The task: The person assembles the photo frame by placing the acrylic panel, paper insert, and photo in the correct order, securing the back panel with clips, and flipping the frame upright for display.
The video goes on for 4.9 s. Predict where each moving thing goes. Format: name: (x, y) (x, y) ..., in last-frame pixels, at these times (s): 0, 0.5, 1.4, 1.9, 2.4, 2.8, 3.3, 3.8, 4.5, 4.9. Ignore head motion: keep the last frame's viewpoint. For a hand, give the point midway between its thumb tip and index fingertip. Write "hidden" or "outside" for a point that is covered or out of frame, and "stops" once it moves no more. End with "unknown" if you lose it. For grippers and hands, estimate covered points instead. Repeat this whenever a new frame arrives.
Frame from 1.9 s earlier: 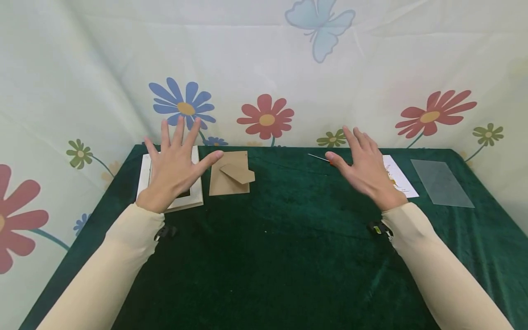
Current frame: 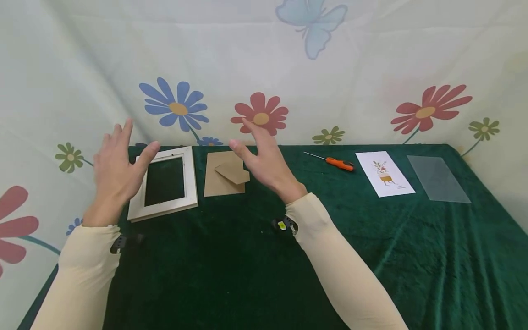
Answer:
left hand: (141, 133) (126, 135) unknown
right hand: (234, 133) (213, 136) (191, 143) (187, 153) (190, 162) (190, 167) (187, 173) (187, 177) (186, 178) (189, 174)

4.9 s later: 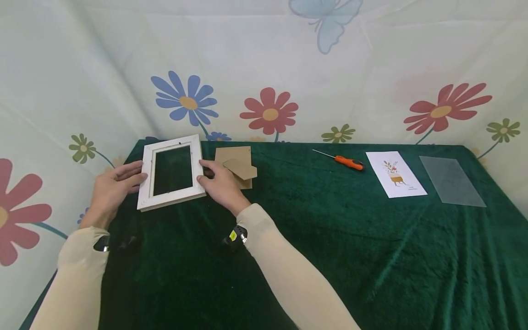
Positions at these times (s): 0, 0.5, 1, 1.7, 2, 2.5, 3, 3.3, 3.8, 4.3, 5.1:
white picture frame: (172, 171) (171, 171) (170, 171) (169, 165) (173, 162) (183, 156) (201, 155) (214, 155) (236, 156) (254, 157) (277, 160)
left hand: (144, 167) (144, 168) (143, 167) (140, 160) (142, 156) (152, 151) (169, 149) (181, 150) (203, 149) (221, 151) (243, 153)
right hand: (197, 169) (197, 167) (196, 167) (197, 160) (201, 155) (211, 150) (229, 150) (240, 151) (262, 151) (279, 154) (300, 156)

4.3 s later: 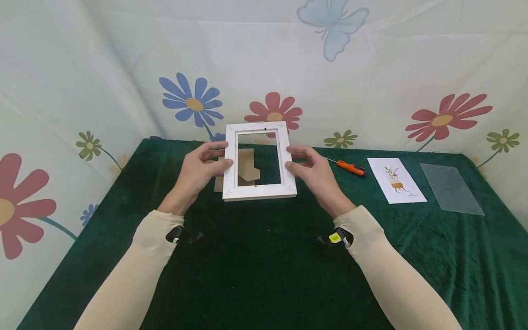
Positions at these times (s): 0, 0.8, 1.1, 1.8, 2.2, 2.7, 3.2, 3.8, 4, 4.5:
white picture frame: (258, 159) (280, 163) (290, 165) (307, 169) (314, 172) (317, 178) (316, 184) (311, 186) stops
left hand: (225, 153) (247, 155) (256, 156) (273, 161) (280, 165) (284, 171) (283, 176) (280, 176) stops
right hand: (282, 157) (303, 159) (311, 161) (326, 163) (333, 166) (337, 168) (335, 174) (331, 177) stops

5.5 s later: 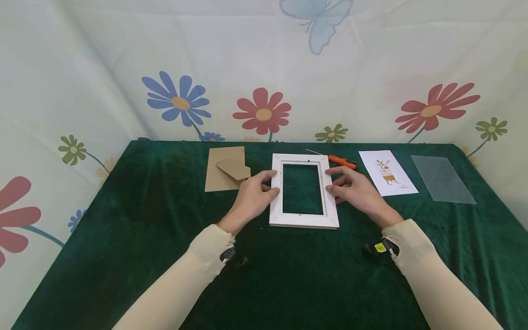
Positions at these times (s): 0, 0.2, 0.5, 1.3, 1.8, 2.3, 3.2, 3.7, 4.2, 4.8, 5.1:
right hand: (320, 179) (320, 180) (320, 180) (319, 182) (329, 172) (345, 159) (373, 149) (382, 148) (401, 146) (422, 146) (432, 147)

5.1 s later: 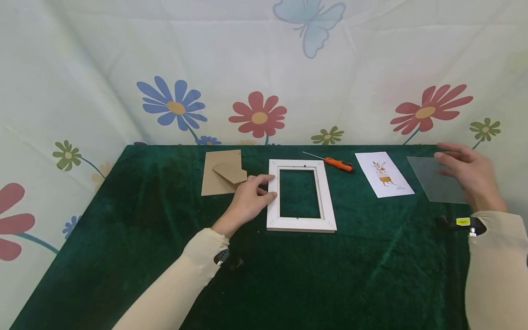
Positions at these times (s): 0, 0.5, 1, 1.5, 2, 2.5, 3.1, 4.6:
clear acrylic panel: (438, 180) (438, 180) (438, 180) (438, 180) (438, 180) (437, 180) (438, 175) (394, 147)
right hand: (427, 148) (437, 152) (444, 158) (448, 168) (447, 174) (444, 176) (451, 171) (403, 150)

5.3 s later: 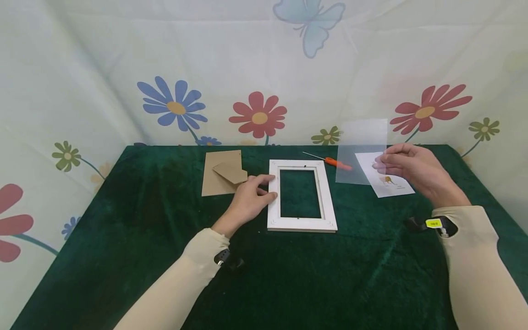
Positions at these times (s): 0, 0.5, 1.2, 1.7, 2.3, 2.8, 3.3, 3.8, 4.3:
clear acrylic panel: (361, 152) (345, 155) (323, 162) (311, 169) (304, 178) (300, 180) (301, 181) (300, 184) (300, 186)
right hand: (371, 157) (357, 159) (335, 166) (323, 173) (318, 177) (315, 181) (314, 184) (314, 176) (315, 173)

